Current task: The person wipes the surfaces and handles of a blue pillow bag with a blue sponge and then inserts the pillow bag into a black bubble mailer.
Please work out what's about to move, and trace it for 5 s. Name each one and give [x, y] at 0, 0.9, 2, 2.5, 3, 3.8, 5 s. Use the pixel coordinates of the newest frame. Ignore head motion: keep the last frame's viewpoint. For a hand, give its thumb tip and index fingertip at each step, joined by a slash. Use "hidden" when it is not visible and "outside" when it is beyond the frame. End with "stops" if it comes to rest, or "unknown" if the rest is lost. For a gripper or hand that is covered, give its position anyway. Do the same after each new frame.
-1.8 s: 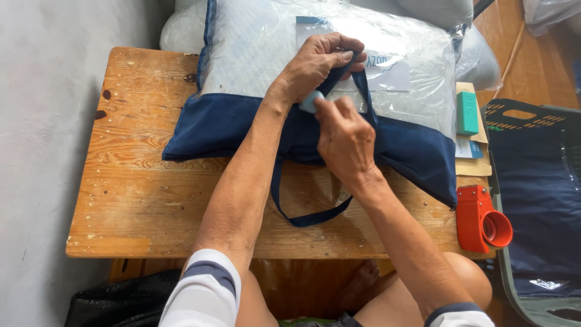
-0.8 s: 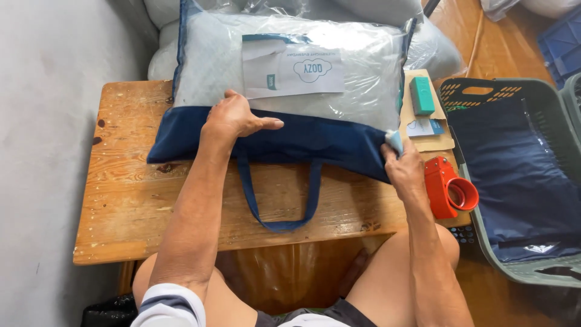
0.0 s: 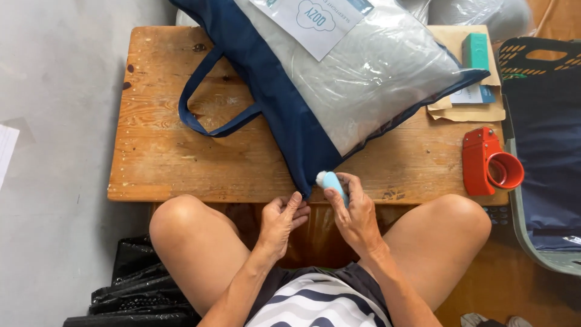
pillow in a navy and clear carry bag: [331, 68] [329, 69] [323, 72] [316, 80] [312, 78] [306, 83] [305, 81]
light blue sponge brush with handle: [333, 186] [310, 195] [306, 189] [287, 201] [330, 177] [343, 175] [301, 189]
left hand: [300, 191]/[299, 197] [296, 190]/[294, 196] [293, 188]/[295, 185] [283, 200]/[281, 195] [294, 182]/[300, 181] [280, 185]/[294, 183] [290, 185]/[296, 187]
right hand: [328, 187]/[337, 175] [308, 199]/[304, 188] [301, 192]/[300, 178] [285, 206]/[280, 193] [328, 180]/[329, 163] [339, 178]/[340, 162] [300, 194]/[298, 180]

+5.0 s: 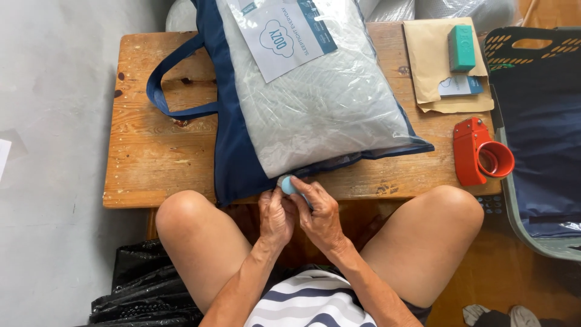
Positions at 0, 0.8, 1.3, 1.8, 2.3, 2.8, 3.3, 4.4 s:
pillow in a navy and clear carry bag: [292, 82] [294, 78] [295, 79] [294, 80] [298, 81] [300, 76] [302, 77] [313, 75]
light blue sponge brush with handle: [293, 188] [348, 172] [335, 175] [347, 175] [332, 182] [347, 180] [343, 186] [413, 178]
left hand: [284, 185]/[289, 187] [286, 174]/[299, 175] [293, 173]/[311, 174] [302, 171]/[319, 174] [305, 171]/[321, 174] [321, 169]/[332, 178] [317, 174]/[331, 178] [341, 164]/[364, 168]
right hand: [292, 194]/[289, 179] [347, 173]/[350, 156] [331, 177]/[333, 163] [343, 176]/[347, 160] [325, 185]/[328, 170] [340, 181]/[343, 167] [334, 187]/[338, 170] [405, 181]/[414, 166]

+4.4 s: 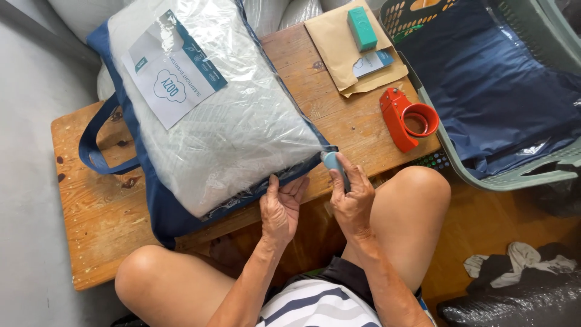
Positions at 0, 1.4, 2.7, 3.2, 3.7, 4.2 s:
light blue sponge brush with handle: [336, 167] [344, 103] [339, 83] [341, 72] [354, 56] [349, 69]
left hand: [273, 175]/[296, 172] [294, 203]/[292, 202] [182, 127]/[141, 114] [176, 128]/[137, 117] stops
right hand: [334, 171]/[337, 155] [354, 117]/[352, 93] [279, 95]/[292, 86] [347, 85]/[349, 72] [359, 75]/[364, 64] [254, 93]/[279, 69]

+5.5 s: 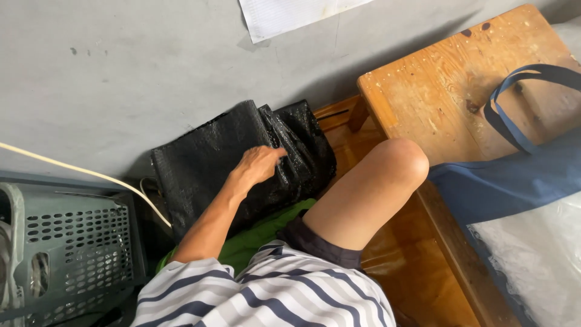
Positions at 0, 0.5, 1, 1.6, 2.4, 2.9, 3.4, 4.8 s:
black bubble mailer: [211, 168] [212, 158] [310, 129] [402, 205] outside [556, 264] outside [573, 167]
left hand: [276, 163]/[285, 158] [266, 157]/[263, 151] [329, 196]/[333, 188] [401, 219]/[388, 175] [406, 300]/[425, 299] [490, 178]/[469, 179] [518, 286]/[534, 274] [496, 155]/[471, 141]

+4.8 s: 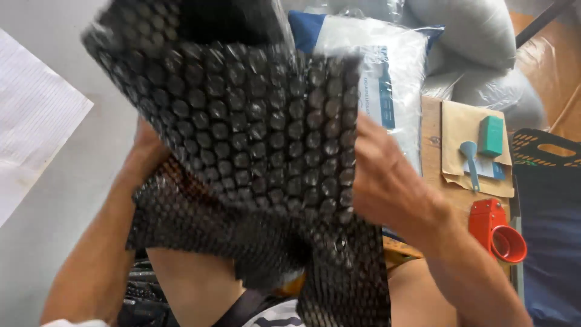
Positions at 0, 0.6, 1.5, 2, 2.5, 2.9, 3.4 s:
black bubble mailer: [254, 145] [381, 83] [390, 66] [361, 77] [353, 106] [349, 115] [346, 96]
left hand: [244, 158]/[227, 161] [269, 59]/[267, 75] [301, 64]/[298, 59] [276, 58]/[271, 58] [273, 76]/[277, 75] [267, 31]/[276, 47] [268, 40]/[260, 50]
right hand: [309, 160]/[323, 173] outside [351, 59]/[351, 60] [414, 133]/[398, 104] [424, 144]/[421, 124] [492, 63]/[489, 85] [446, 63]/[478, 58]

